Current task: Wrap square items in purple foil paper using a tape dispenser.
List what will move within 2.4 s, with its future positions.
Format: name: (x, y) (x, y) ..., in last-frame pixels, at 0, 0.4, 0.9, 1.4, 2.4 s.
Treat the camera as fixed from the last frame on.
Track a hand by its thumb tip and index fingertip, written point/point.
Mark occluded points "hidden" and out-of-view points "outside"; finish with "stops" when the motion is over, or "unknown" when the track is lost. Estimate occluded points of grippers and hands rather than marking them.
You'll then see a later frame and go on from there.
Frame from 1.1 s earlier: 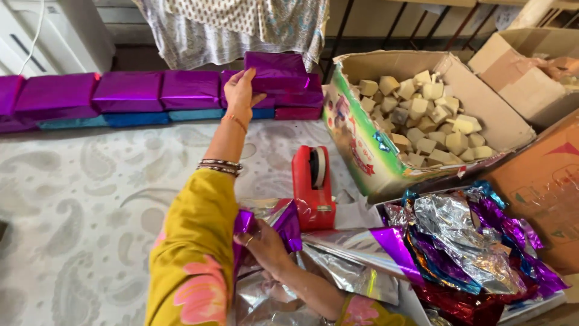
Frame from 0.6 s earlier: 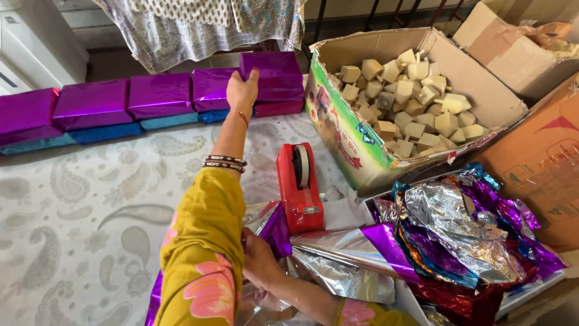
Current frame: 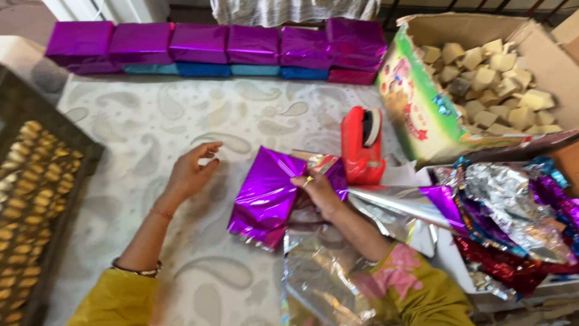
box partly wrapped in purple foil: (267, 197) (295, 194) (293, 176) (295, 167) (299, 164)
loose silver and purple foil sheet: (326, 267) (326, 267) (326, 267) (349, 257) (349, 251)
left hand: (219, 163)/(219, 146) (273, 211)/(281, 172) (291, 197)/(275, 157) (287, 178)/(260, 155) (292, 172)/(286, 169)
right hand: (294, 178)/(291, 173) (321, 169)/(315, 181) (334, 175)/(325, 189) (325, 170)/(326, 153) (314, 168)/(313, 163)

